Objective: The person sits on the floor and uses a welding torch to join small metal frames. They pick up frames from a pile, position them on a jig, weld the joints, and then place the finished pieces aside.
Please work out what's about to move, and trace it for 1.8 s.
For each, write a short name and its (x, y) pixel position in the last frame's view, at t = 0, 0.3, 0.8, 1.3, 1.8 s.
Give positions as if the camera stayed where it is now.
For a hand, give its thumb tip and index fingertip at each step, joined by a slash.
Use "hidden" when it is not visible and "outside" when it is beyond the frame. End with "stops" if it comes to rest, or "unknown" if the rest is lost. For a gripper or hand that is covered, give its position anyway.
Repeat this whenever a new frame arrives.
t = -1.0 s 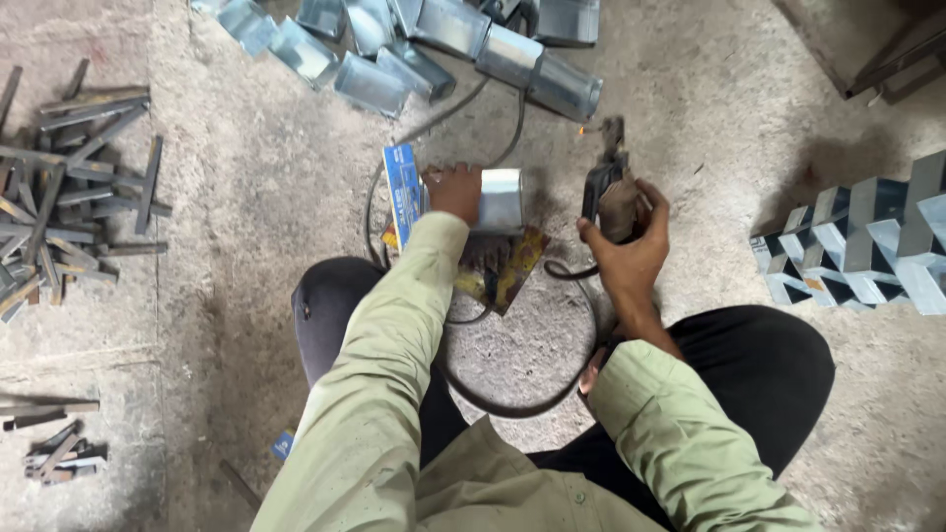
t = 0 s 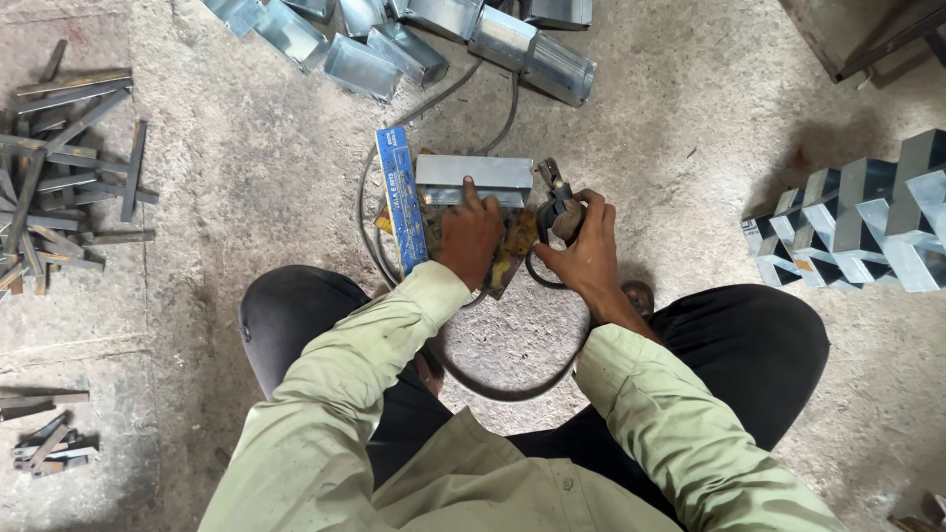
left hand: (479, 219)/(474, 206) (473, 236)/(472, 229) (472, 243)/(471, 235) (476, 235)/(472, 230) (478, 236)/(473, 231)

